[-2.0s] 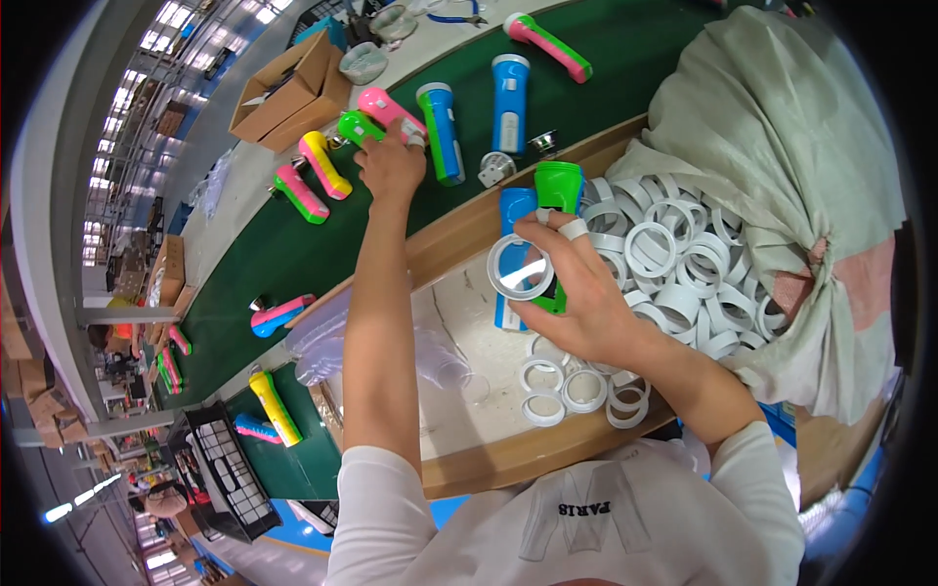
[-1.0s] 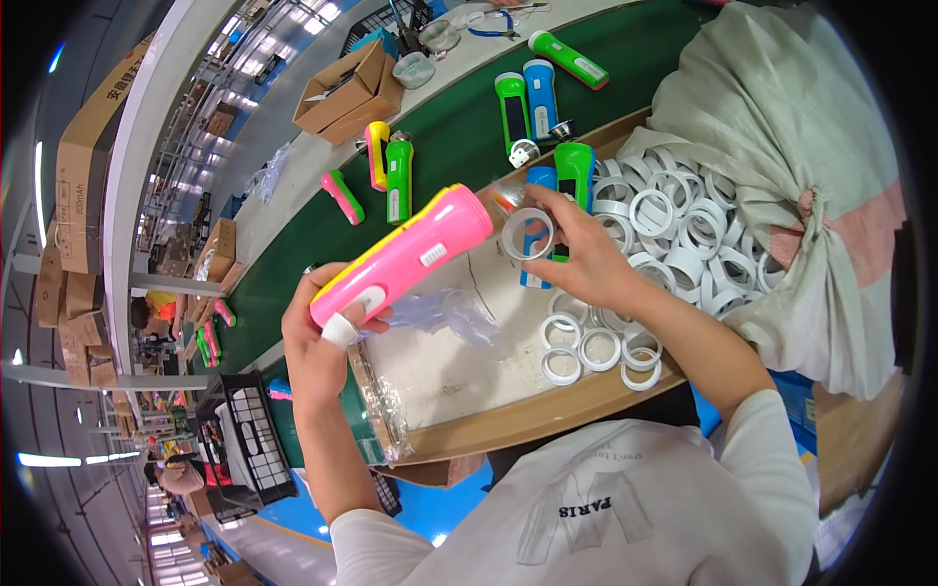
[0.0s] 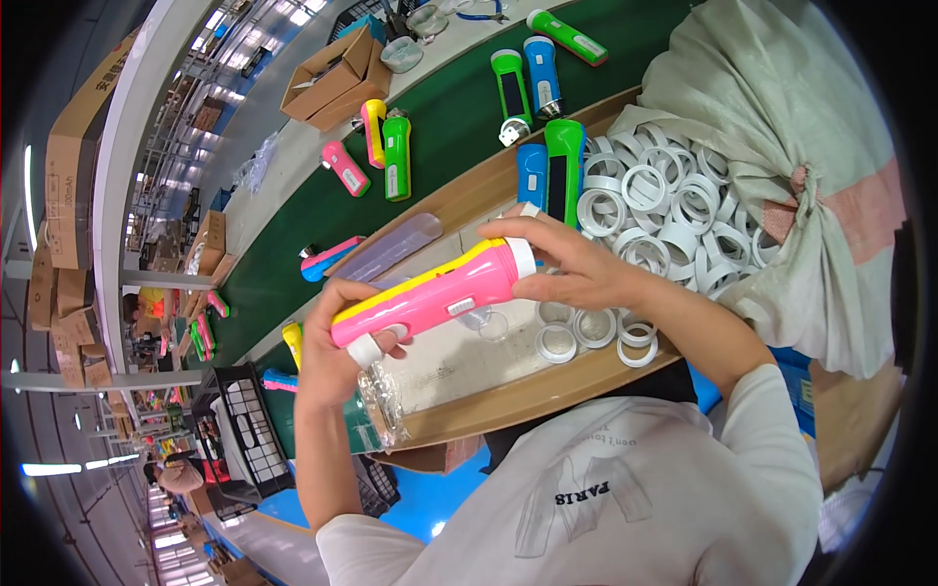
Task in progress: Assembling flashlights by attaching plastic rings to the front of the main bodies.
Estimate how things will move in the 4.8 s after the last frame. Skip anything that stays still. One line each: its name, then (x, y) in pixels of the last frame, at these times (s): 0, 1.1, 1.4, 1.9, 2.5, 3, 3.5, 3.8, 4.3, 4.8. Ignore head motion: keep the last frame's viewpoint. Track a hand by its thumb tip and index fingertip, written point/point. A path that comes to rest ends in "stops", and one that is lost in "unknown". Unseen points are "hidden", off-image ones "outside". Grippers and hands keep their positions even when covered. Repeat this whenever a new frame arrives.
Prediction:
pink and yellow flashlight: (428, 293) (513, 307) (504, 314) (529, 308) (469, 241) (541, 306) (546, 333) (532, 325) (473, 114) (473, 114)
white plastic ring: (522, 259) (537, 243) (506, 253) (547, 249) (476, 174) (548, 247) (564, 276) (542, 258) (471, 82) (471, 82)
white plastic ring: hidden hidden hidden hidden hidden hidden hidden hidden (552, 305) (536, 282)
left hand: (403, 334)/(385, 299) (467, 326)/(497, 306) (533, 366)/(511, 322) (540, 357)/(517, 314) (470, 264)/(481, 251) (575, 360)/(547, 321) (569, 377)/(537, 329) (549, 369)/(537, 318) (451, 211)/(443, 183) (443, 239)/(447, 227)
right hand: (513, 303)/(484, 232) (537, 210)/(505, 210) (508, 247)/(494, 237) (531, 258)/(535, 241) (541, 286)/(547, 271) (533, 244)/(524, 225) (541, 285)/(557, 270) (563, 242)/(555, 238) (563, 352)/(560, 323) (532, 271)/(536, 266)

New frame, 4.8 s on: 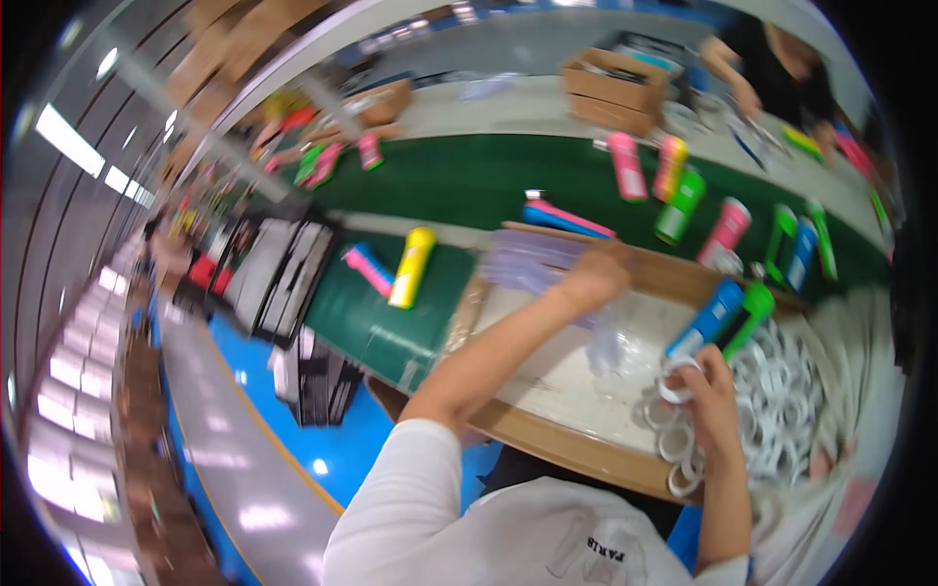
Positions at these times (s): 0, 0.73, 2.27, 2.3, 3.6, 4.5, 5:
pink and yellow flashlight: (668, 167) (668, 167) (688, 288) (690, 287) (704, 354) (685, 400) (623, 489)
white plastic ring: (680, 379) (694, 354) (729, 336) (732, 337) (740, 332) (720, 395) (666, 482)
left hand: (622, 284)/(630, 278) (695, 344)/(708, 327) (677, 285)/(687, 236) (676, 292)/(694, 243) (656, 372)/(700, 340) (627, 403)/(682, 380) (586, 492)/(638, 460)
right hand: (686, 370)/(689, 369) (720, 331)/(698, 328) (761, 319)/(729, 335) (764, 319)/(733, 335) (765, 317)/(739, 298) (739, 362)/(706, 355) (681, 495)/(679, 475)

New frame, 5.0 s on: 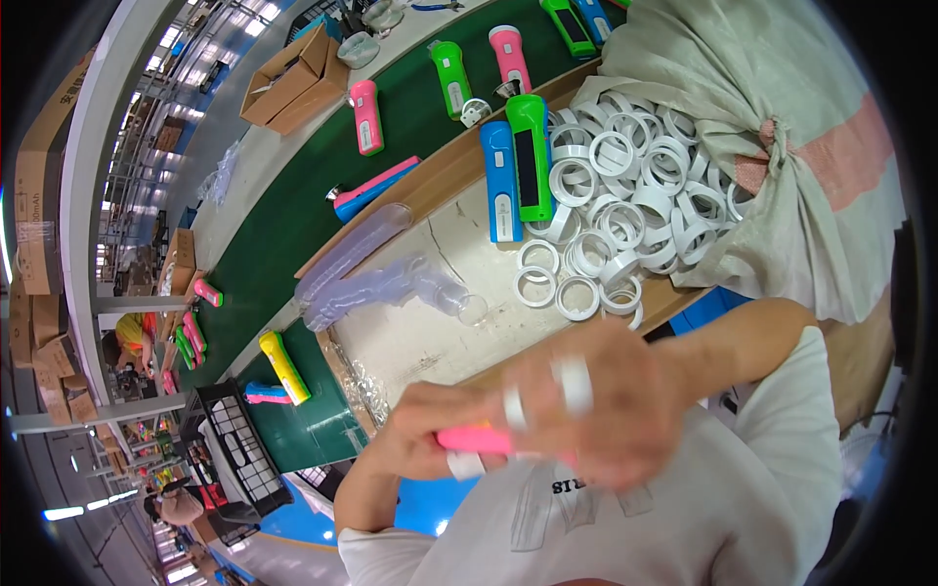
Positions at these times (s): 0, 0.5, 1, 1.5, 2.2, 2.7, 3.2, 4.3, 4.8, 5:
pink and yellow flashlight: (491, 437) (502, 304) (500, 448) (513, 288) (535, 312) (544, 320) (550, 345) (455, 273) (259, 181) (259, 181)
white plastic ring: (516, 406) (532, 253) (523, 410) (521, 227) (548, 258) (548, 264) (571, 298) (441, 209) (254, 157) (254, 157)
left hand: (498, 441)/(508, 383) (507, 346)/(482, 289) (516, 440)/(511, 364) (539, 329)/(500, 285) (554, 345)/(531, 319) (573, 373)/(556, 347) (575, 390)/(557, 355) (498, 296)/(480, 267) (426, 225)/(407, 193) (438, 239)/(431, 215)
right hand: (549, 403)/(530, 385) (533, 234)/(486, 235) (552, 417)/(538, 392) (537, 222)/(501, 209) (531, 276)/(541, 253) (555, 275)/(527, 248) (585, 334)/(575, 297) (554, 242)/(545, 217) (567, 298)/(555, 283) (541, 307)/(538, 283)

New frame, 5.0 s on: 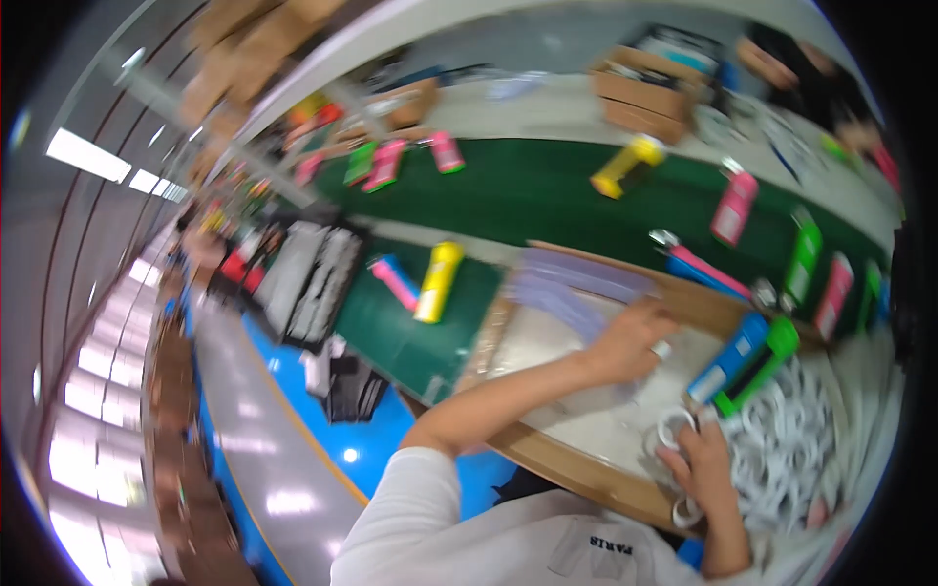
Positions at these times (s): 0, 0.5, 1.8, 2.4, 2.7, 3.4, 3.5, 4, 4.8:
pink and blue flashlight: (706, 274) (706, 274) (706, 274) (706, 274) (706, 274) (706, 274) (706, 274) (706, 274) (678, 266)
pink and green flashlight: (734, 205) (734, 205) (739, 291) (740, 307) stops
green and yellow flashlight: (802, 262) (802, 262) (763, 327) (761, 336) stops
white plastic ring: (676, 429) (694, 416) (719, 414) (728, 372) (725, 374) (726, 394) (718, 386) (740, 374) (760, 367)
left hand: (661, 346)/(675, 326) (784, 261)/(795, 251) (719, 384)/(750, 366) (674, 326)/(670, 320) (665, 321)/(659, 316) (671, 319)/(671, 308) (646, 303)/(655, 297) (729, 308)/(735, 299) (666, 252)/(697, 236)
right hand: (663, 455)/(678, 440) (679, 441)/(696, 433) (707, 436)/(720, 439) (754, 370)/(736, 368) (746, 367)/(728, 363) (750, 386)/(729, 381) (746, 377)/(720, 373) (770, 365)/(738, 354) (787, 363)/(764, 370)

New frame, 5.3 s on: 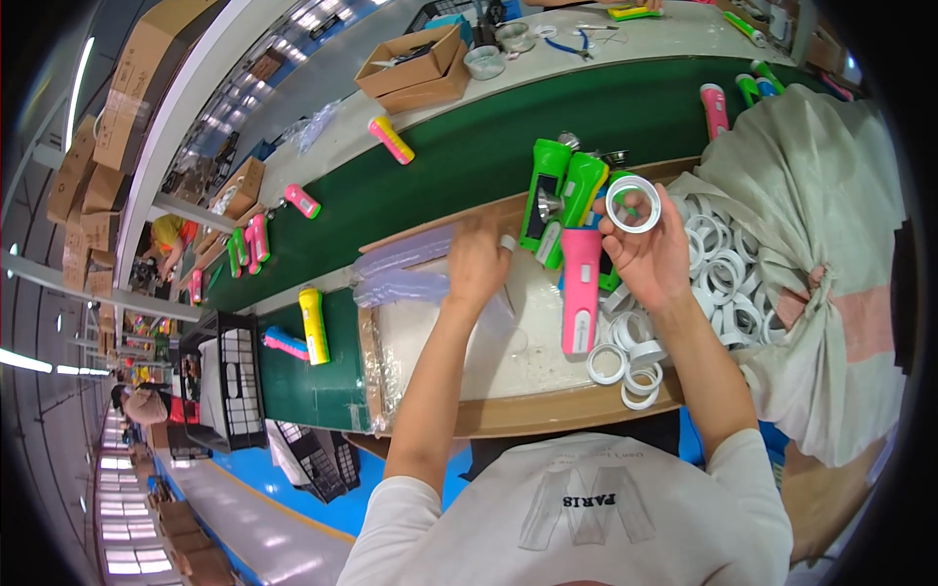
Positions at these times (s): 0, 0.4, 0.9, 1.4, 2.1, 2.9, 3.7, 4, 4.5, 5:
pink and blue flashlight: (580, 290) (580, 290) (580, 290) (581, 310) (536, 284) (553, 300) (515, 353) (527, 362) (557, 375) (503, 361)
white plastic ring: (633, 204) (603, 222) (607, 231) (616, 217) (609, 219) (594, 243) (528, 321) (516, 325) (536, 331) (494, 322)
left hand: (511, 241)/(510, 208) (505, 246)/(506, 235) (537, 235)/(527, 196) (585, 347)/(568, 289) (505, 355)/(492, 274) (521, 356)/(534, 298) (518, 396)/(503, 344) (549, 396)/(537, 343) (570, 404)/(590, 352) (556, 394)/(522, 338)
right hand: (662, 188)/(622, 190) (634, 200)/(601, 209) (640, 206)/(609, 212) (645, 199)/(607, 203) (638, 198)/(602, 205) (607, 237)/(570, 229) (551, 280)/(548, 297) (582, 302)/(559, 276) (613, 339)/(587, 271) (560, 309)/(525, 281)

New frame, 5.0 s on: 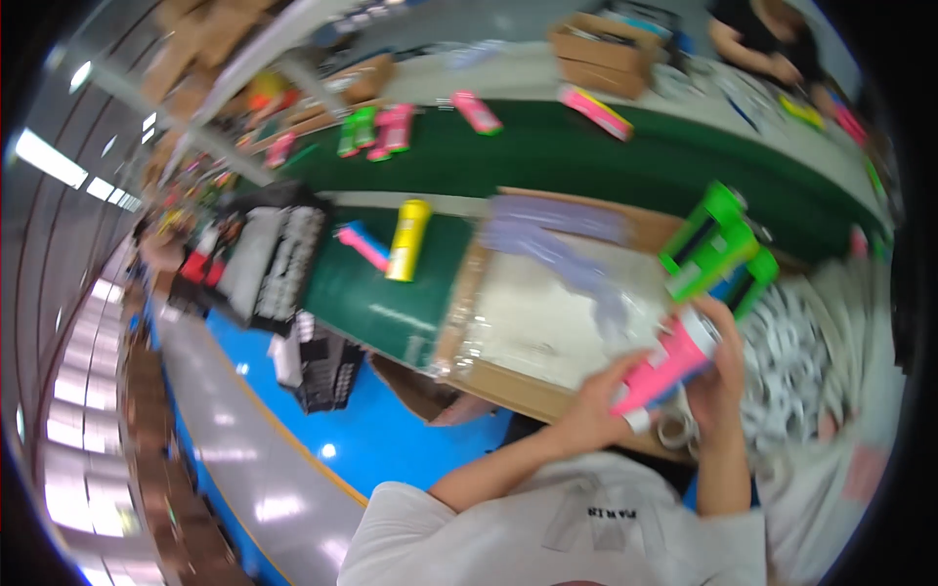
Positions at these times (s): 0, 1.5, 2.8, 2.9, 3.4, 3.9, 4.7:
pink and blue flashlight: (664, 366) (632, 371) (654, 385) (640, 356) (672, 152) stops
white plastic ring: (699, 330) (661, 332) (679, 343) (671, 310) (644, 129) stops
white plastic ring: hidden hidden hidden hidden (680, 378) (698, 334) (718, 323)
left hand: (654, 415)/(648, 350) (640, 413)/(641, 370) (660, 435)/(659, 400) (652, 396)/(650, 361) (636, 313)/(650, 284) (623, 328)/(631, 323) (674, 198)/(685, 178)
right hand: (729, 344)/(692, 303) (680, 347)/(690, 336) (716, 358)/(709, 323) (695, 346)/(707, 312) (675, 403)/(681, 389) (722, 316)/(703, 334) (744, 310)/(721, 316)

